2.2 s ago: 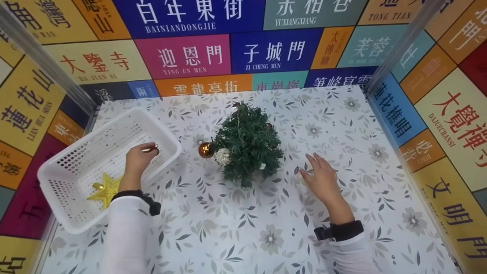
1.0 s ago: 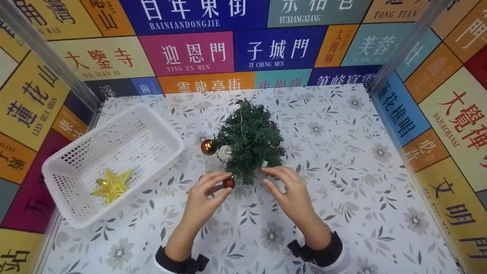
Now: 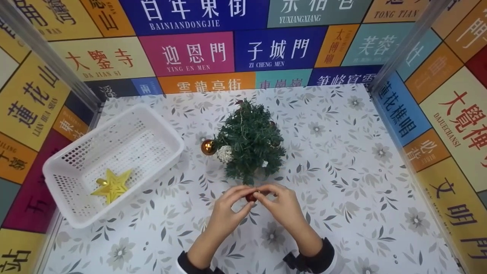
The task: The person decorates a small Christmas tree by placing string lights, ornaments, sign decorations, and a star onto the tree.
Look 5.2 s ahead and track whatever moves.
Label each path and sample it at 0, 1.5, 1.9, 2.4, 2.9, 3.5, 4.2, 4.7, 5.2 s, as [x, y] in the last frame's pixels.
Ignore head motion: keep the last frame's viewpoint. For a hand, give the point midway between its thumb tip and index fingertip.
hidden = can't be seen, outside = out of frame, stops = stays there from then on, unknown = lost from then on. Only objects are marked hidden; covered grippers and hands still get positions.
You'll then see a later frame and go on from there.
left hand: [260, 192] [257, 188] [255, 185] [257, 190] [254, 188] [247, 178] stops

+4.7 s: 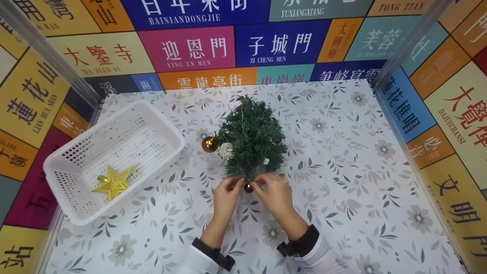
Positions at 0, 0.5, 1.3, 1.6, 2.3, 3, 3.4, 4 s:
left hand: [248, 175] [249, 178] [246, 177] [238, 176] [166, 153] [121, 162] unknown
right hand: [258, 178] [259, 181] [260, 179] [269, 173] [310, 154] [317, 152] stops

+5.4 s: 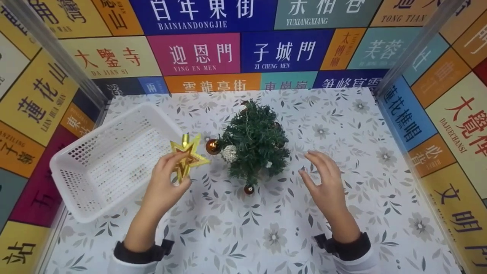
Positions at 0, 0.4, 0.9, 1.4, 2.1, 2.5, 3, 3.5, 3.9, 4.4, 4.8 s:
gold star tree topper: [186, 157] [224, 180] [252, 199] [258, 198] [262, 181] [261, 179] [267, 158] [275, 130] [274, 108] [271, 103] [267, 102]
left hand: [192, 163] [223, 191] [252, 206] [258, 196] [255, 176] [263, 181] [261, 159] [263, 129] [262, 111] [259, 107] [256, 108]
right hand: [307, 160] [281, 176] [267, 191] [272, 188] [277, 183] [273, 181] [278, 159] [291, 127] [290, 110] [284, 109] [281, 111]

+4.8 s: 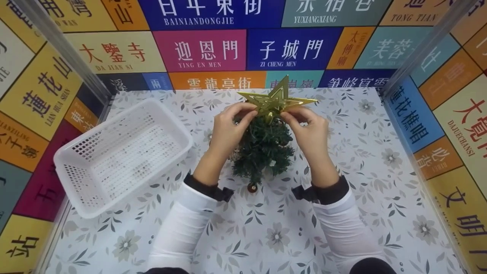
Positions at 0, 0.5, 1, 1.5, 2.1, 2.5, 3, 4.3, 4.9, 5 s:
gold star tree topper: [276, 101] [278, 98] [277, 95] [266, 92] [269, 92] [269, 91] [268, 97] [273, 94] [275, 89] [274, 85]
left hand: [263, 107] [264, 105] [263, 102] [255, 103] [255, 103] [256, 103] [254, 107] [255, 106] [255, 101] [254, 98]
right hand: [288, 110] [290, 108] [288, 107] [281, 106] [283, 105] [284, 104] [283, 108] [286, 106] [288, 100] [288, 97]

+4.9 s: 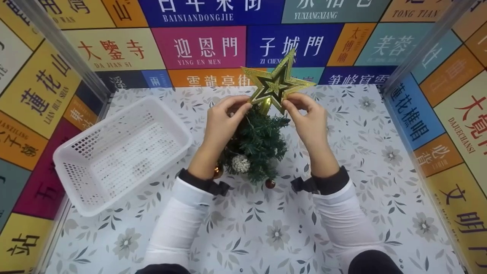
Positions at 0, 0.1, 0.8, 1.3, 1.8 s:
gold star tree topper: [275, 86] [274, 82] [261, 79] [258, 82] [257, 83]
left hand: [255, 98] [255, 96] [248, 95] [245, 99] [245, 99]
right hand: [288, 97] [289, 94] [279, 88] [276, 91] [275, 92]

